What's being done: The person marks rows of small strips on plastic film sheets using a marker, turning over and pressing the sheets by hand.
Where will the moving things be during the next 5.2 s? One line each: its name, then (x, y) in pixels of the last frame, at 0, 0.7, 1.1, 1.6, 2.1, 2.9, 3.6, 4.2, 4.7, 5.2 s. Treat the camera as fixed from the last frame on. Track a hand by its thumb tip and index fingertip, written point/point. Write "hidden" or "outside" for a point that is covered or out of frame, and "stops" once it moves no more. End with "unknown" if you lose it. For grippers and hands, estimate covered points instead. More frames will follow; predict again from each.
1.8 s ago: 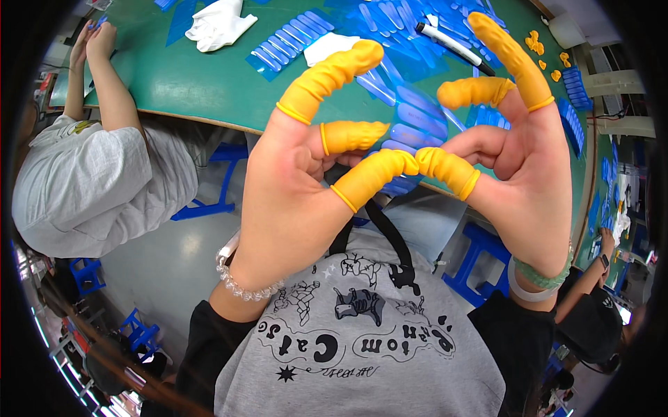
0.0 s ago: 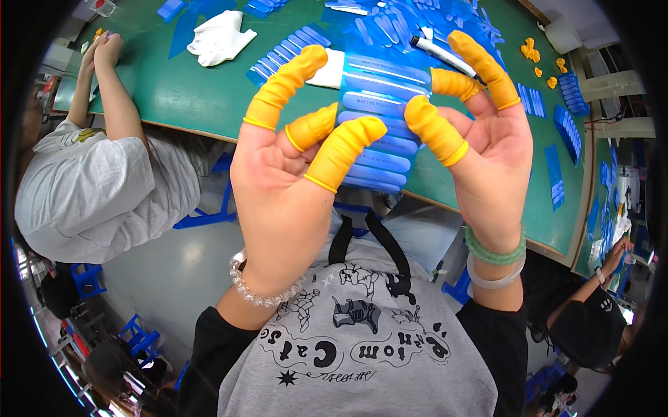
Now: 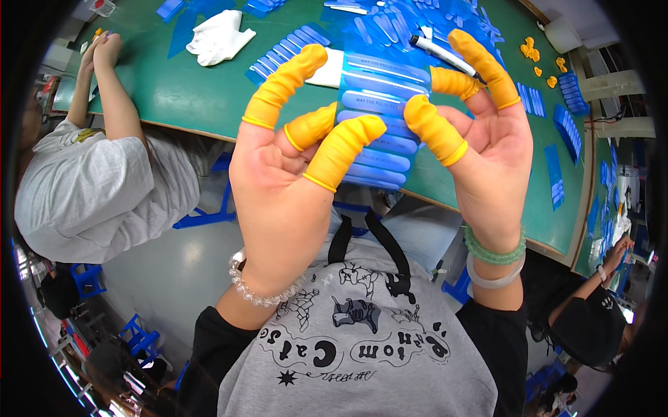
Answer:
blue film sheet with a row of strips: (380, 118) (361, 110) (336, 115) (353, 135) (357, 134) (355, 133) (352, 126) (352, 131) (345, 131) (323, 130)
white marker with black ends: (446, 56) (446, 56) (447, 60) (370, 60) (382, 60) (399, 67) (403, 79) (409, 76) (436, 97) (519, 204)
left hand: (367, 133)/(316, 59) (353, 143)/(286, 73) (345, 171)/(349, 140) (363, 204)/(369, 159) (351, 196)/(367, 161) (352, 195)/(352, 147) (348, 192)/(336, 138) (337, 184)/(348, 151) (338, 186)/(348, 142) (328, 157)/(318, 144)
right hand: (420, 117)/(448, 40) (377, 148)/(408, 63) (454, 71)/(455, 52) (358, 22)/(337, 35) (379, 12)/(365, 33) (394, 16)/(409, 64) (397, 32)/(369, 34) (404, 19)/(409, 57) (432, 49)/(401, 53) (447, 171)/(456, 127)

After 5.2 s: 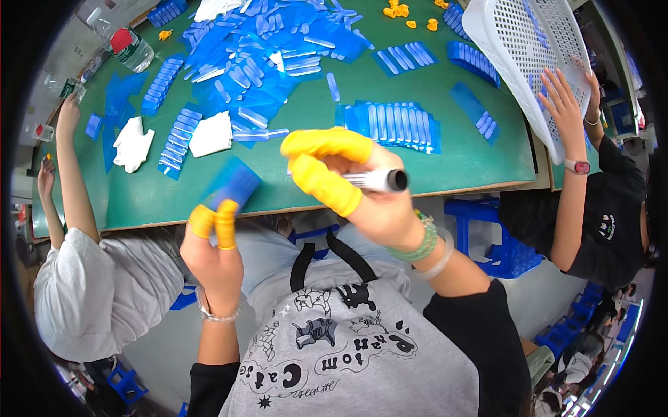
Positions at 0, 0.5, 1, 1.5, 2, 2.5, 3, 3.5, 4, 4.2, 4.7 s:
blue film sheet with a row of strips: (232, 188) (363, 138) (390, 128) stops
white marker with black ends: (371, 180) (444, 160) (445, 123) (439, 143) (462, 176) (468, 172) (471, 174) (490, 184) (473, 187) (438, 187) (262, 174)
left hand: (233, 211)/(223, 204) (340, 150)/(331, 137) (304, 173)/(292, 142) (232, 170)/(219, 148) (247, 166)/(237, 144) (245, 157)/(241, 136) (252, 158)/(249, 139) (271, 162)/(263, 138) (194, 181)/(148, 166) (203, 173)/(154, 148) (208, 206)/(173, 174)
right hand: (299, 185)/(289, 143) (405, 160)/(394, 136) (422, 125)/(435, 98) (425, 132)/(433, 104) (447, 143)/(465, 121) (458, 137)/(473, 121) (462, 143)/(479, 124) (486, 150)/(495, 133) (473, 158)/(487, 135) (432, 158)/(443, 128) (247, 183)/(226, 151)

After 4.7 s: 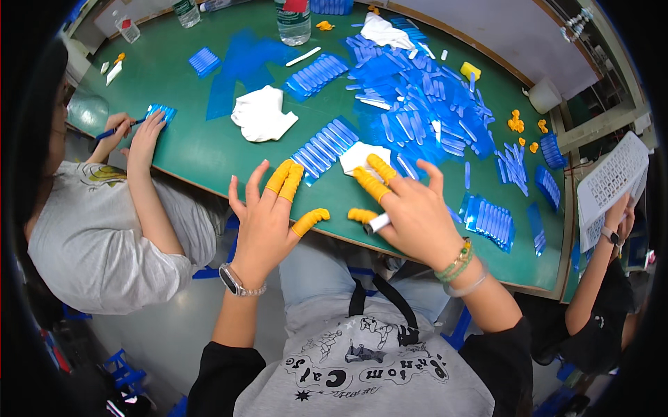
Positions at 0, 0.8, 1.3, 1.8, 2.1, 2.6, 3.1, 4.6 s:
white marker with black ends: (391, 217) (408, 261) (417, 274) (439, 274) (461, 208) (487, 187) (358, 165) (376, 174)
blue film sheet with a row of strips: (325, 149) (337, 233) (351, 236) (363, 231) (377, 205) (376, 210) (361, 215) (366, 211)
left hand: (318, 217)/(296, 170) (291, 237)/(297, 233) (303, 239)/(311, 232) (310, 226)/(311, 215) (330, 210)/(321, 167) (354, 251)/(350, 209) (372, 266)/(377, 236) (357, 254)/(383, 231)
right hand: (372, 217)/(366, 181) (378, 257)/(375, 239) (391, 263)/(392, 248) (409, 252)/(412, 241) (423, 208)/(424, 200) (468, 158)/(449, 155) (335, 123)/(324, 156) (346, 136)/(329, 164)

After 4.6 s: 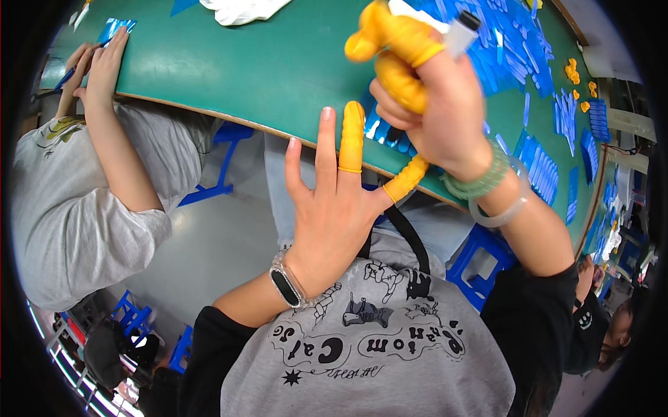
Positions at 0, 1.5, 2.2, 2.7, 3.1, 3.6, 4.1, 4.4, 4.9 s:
white marker with black ends: (433, 77) (452, 98) (457, 105) (454, 87) (475, 82) (476, 85) (475, 94) (459, 107) (478, 71)
blue film sheet with a row of strips: (392, 127) (395, 125) (399, 124) (404, 128) (409, 128) (404, 126) (406, 125) (401, 123) (407, 126)
left hand: (375, 186)/(415, 160) (378, 187)/(411, 157) (374, 192)/(387, 141) (375, 191)/(391, 149) (378, 191)/(396, 146) (366, 186)/(389, 155) (355, 182)/(399, 152) stops
right hand: (388, 8)/(351, 51) (429, 53)/(378, 73) (437, 41)/(397, 62) (437, 40)/(396, 42) (455, 26)/(417, 25) (456, 48)/(418, 43) (462, 48)/(426, 36) (443, 60)/(399, 54) (467, 28)/(429, 11)

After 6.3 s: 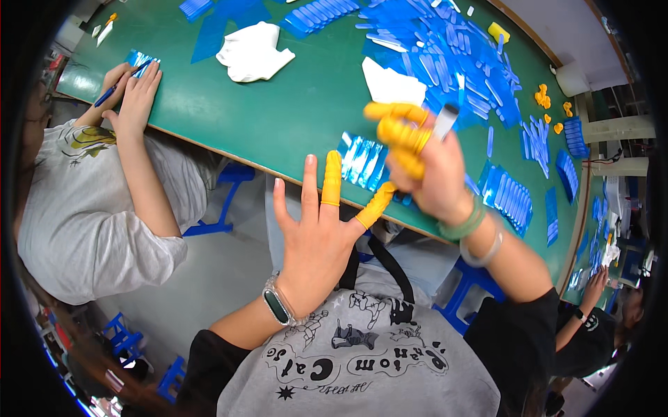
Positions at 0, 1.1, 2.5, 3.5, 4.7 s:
white marker with black ends: (426, 150) (439, 147) (424, 153) (492, 122) (544, 221)
blue film sheet with a row of strips: (380, 168) (375, 164) (374, 166) (377, 164) (514, 189)
left hand: (346, 219)/(388, 190) (345, 214)/(390, 190) (345, 214)/(392, 189) (342, 214)/(393, 190) (378, 161)/(384, 120)
right hand: (401, 123)/(370, 116) (417, 113)/(392, 102) (392, 135)/(363, 125) (482, 78)/(458, 59) (523, 206)/(549, 193)

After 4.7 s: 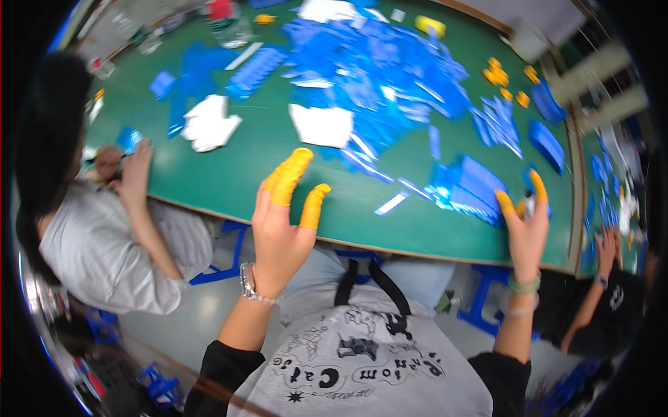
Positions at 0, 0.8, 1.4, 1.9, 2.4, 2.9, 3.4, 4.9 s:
white marker with black ends: (529, 206) (300, 35) (294, 40) (334, 116) (381, 176) (394, 159) (410, 195) (292, 162)
blue film sheet with a row of strips: (256, 71) (256, 71) (265, 67) (286, 143) (316, 190) (321, 196) (320, 197) (326, 214)
left hand: (319, 194)/(307, 160) (266, 95)/(236, 82) (261, 95)/(239, 62) (279, 198)/(241, 125) (305, 224)/(283, 154) (293, 210)/(281, 153) (281, 201)/(279, 175) (334, 253)/(350, 229)
right hand: (501, 197)/(530, 175) (294, 62)/(283, 31) (303, 64)/(296, 40) (335, 140)/(312, 105) (374, 194)/(350, 151) (377, 208)/(365, 168) (387, 203)/(374, 187) (264, 145)/(252, 165)

